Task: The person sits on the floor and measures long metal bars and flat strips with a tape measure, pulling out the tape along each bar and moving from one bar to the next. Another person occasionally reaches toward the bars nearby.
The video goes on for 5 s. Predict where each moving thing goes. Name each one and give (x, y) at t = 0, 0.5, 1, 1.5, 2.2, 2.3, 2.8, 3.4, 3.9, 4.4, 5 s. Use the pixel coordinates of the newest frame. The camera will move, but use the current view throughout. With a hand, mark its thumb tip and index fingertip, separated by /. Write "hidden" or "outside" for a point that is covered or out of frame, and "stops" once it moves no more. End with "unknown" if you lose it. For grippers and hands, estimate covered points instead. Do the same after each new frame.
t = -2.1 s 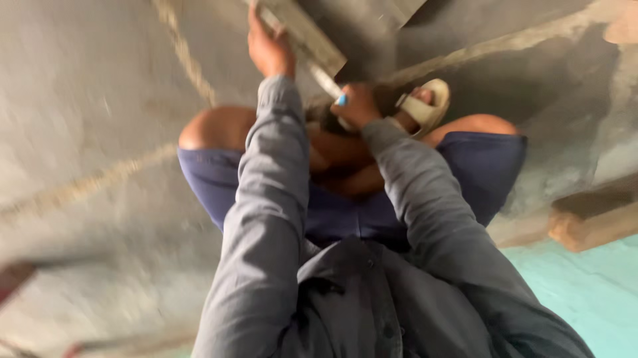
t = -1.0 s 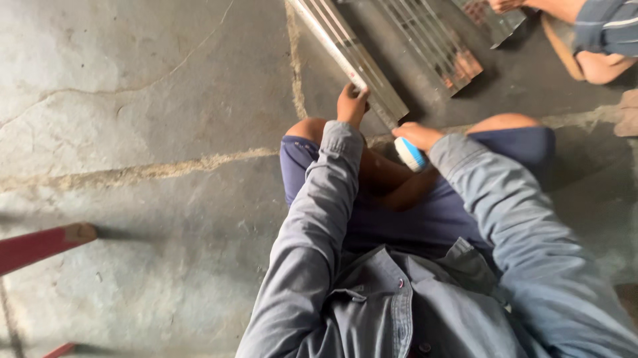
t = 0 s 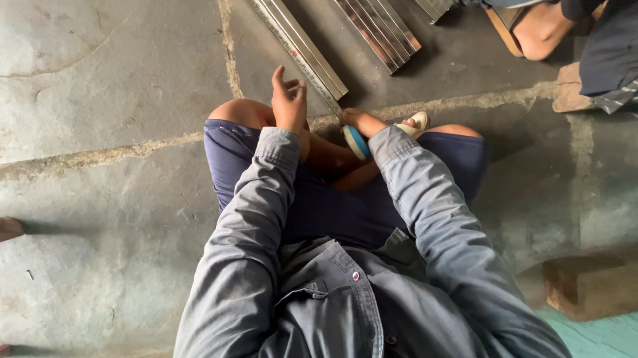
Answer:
blue and white tape measure: (355, 141) (367, 143) (364, 129) (344, 109) (313, 81) (320, 87) (359, 166) (337, 165) (341, 168) (344, 168) (348, 166)
left hand: (307, 70)/(279, 49) (316, 71)/(293, 44) (350, 83)/(343, 61) (311, 74)/(303, 52) (294, 51)/(285, 25) (291, 53)/(283, 27) (207, 25)/(231, 21) (250, 53)/(265, 59) (205, 39)/(220, 33) (225, 30)/(242, 33) (231, 31)/(246, 34)
right hand: (323, 104)/(324, 117) (333, 104)/(334, 119) (338, 89)/(336, 104) (314, 67)/(311, 80) (275, 35)/(272, 49) (287, 46)/(285, 60) (336, 134)/(341, 147) (313, 131)/(315, 133) (311, 136)/(315, 129) (314, 137)/(322, 127) (317, 135)/(325, 124)

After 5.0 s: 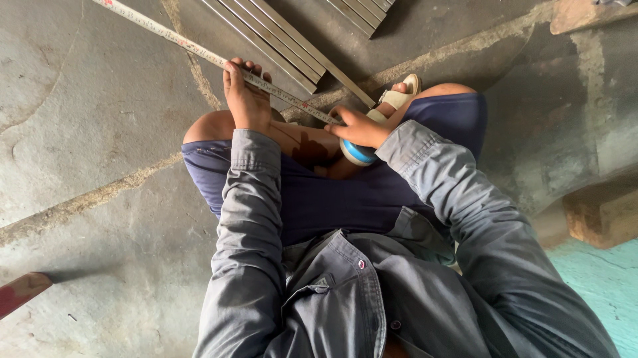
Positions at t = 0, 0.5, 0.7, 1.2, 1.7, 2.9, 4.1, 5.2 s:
blue and white tape measure: (358, 151) (360, 151) (359, 150) (363, 137) (362, 139) (354, 136) (358, 136) (352, 143)
left hand: (220, 53)/(235, 52) (243, 49)/(256, 49) (245, 50)/(258, 49) (242, 34)/(255, 30) (238, 32)/(251, 27) (307, 61)/(320, 66) (248, 37)/(267, 38) (172, 34)/(194, 32)
right hand: (322, 127)/(326, 113) (322, 124)/(326, 110) (322, 125)/(327, 112) (325, 112)/(330, 96) (325, 112)/(327, 98) (320, 102)/(326, 86) (323, 109)/(320, 84) (314, 123)/(316, 108)

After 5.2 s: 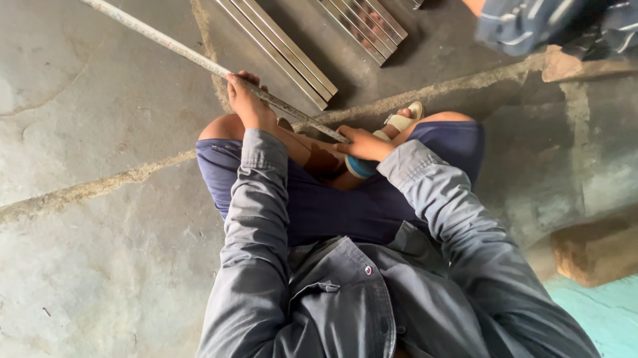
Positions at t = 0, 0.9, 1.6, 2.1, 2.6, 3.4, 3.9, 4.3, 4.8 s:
blue and white tape measure: (360, 165) (364, 163) (367, 162) (369, 162) (368, 162) (367, 160) (382, 162) (381, 150) (379, 140)
left hand: (220, 64)/(238, 63) (224, 56)/(243, 56) (230, 53)/(247, 52) (232, 52)/(250, 50) (233, 51)/(250, 50) (232, 43)/(238, 42) outside/(115, 3) (281, 140)/(277, 122) (301, 144)/(306, 128)
right hand: (327, 146)/(330, 133) (330, 144)/(335, 131) (332, 143)/(342, 134) (334, 142)/(342, 132) (335, 143)/(342, 131) (334, 139)/(336, 123) (355, 147)/(355, 148) (364, 131)/(356, 130) (356, 112)/(355, 123)

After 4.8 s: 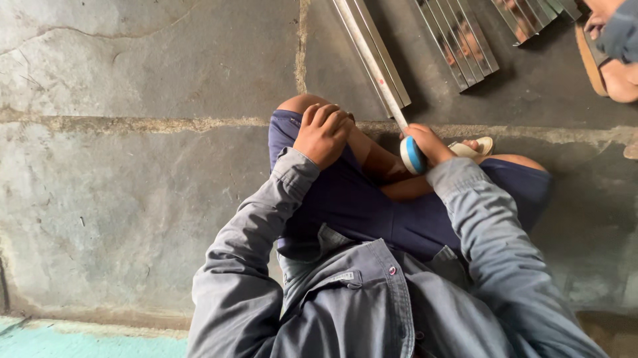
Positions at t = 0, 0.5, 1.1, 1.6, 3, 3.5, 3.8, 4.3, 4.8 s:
blue and white tape measure: (413, 155) (431, 142) (421, 143) (428, 145) (450, 159) (452, 151) (451, 135) (451, 102) (452, 90)
left hand: (342, 135)/(351, 122) (382, 151)/(392, 135) (381, 154)/(390, 137) (379, 155)/(387, 134) (366, 147)/(378, 130) (375, 139)/(382, 117) (384, 126)/(394, 106) (395, 116)/(401, 99) (403, 112)/(408, 99)
right hand: (401, 124)/(396, 133) (415, 106)/(411, 117) (407, 104)/(402, 116) (409, 106)/(400, 118) (429, 136)/(424, 152) (432, 122)/(423, 135) (432, 101)/(423, 114) (437, 64)/(427, 79) (436, 52)/(425, 69)

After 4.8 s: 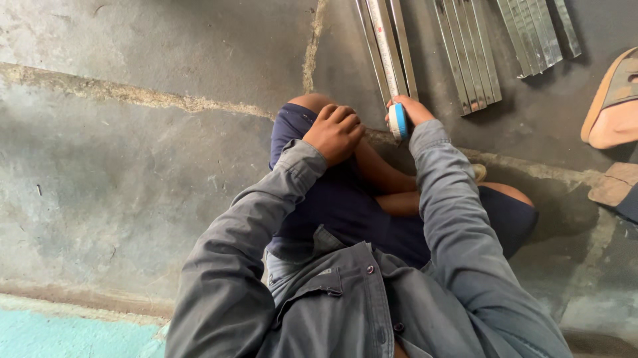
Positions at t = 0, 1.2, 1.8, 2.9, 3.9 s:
blue and white tape measure: (398, 121) (402, 138) (408, 156) (415, 154) (412, 151)
right hand: (390, 89)/(381, 100) (394, 102)/(380, 114) (399, 128)/(385, 139) (403, 131)/(393, 143) (396, 123)/(386, 137)

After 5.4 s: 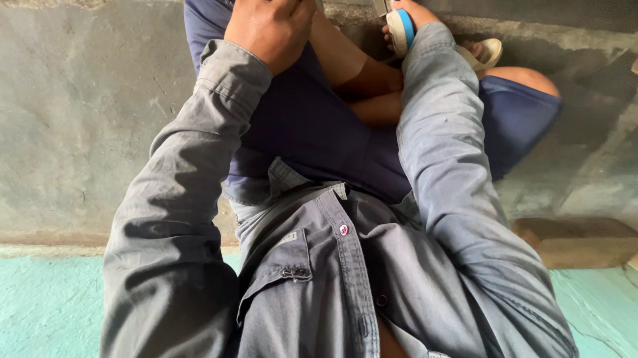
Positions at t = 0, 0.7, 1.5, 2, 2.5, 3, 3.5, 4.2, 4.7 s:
blue and white tape measure: (401, 32) (400, 33) (411, 23) (391, 43) (402, 87) (509, 178) (495, 203) (492, 192) (396, 40)
left hand: (300, 14)/(306, 8) (300, 23)/(303, 6) (310, 16)/outside (310, 18)/outside (308, 25)/(312, 3) (306, 21)/(310, 4) (300, 23)/(306, 7) (304, 28)/(309, 5) (306, 21)/(307, 2)
right hand: outside/(372, 19) outside/(372, 19) outside outside (388, 47)/(378, 47) (511, 139)/(504, 127) (494, 162)/(485, 153) (489, 149)/(476, 140) outside

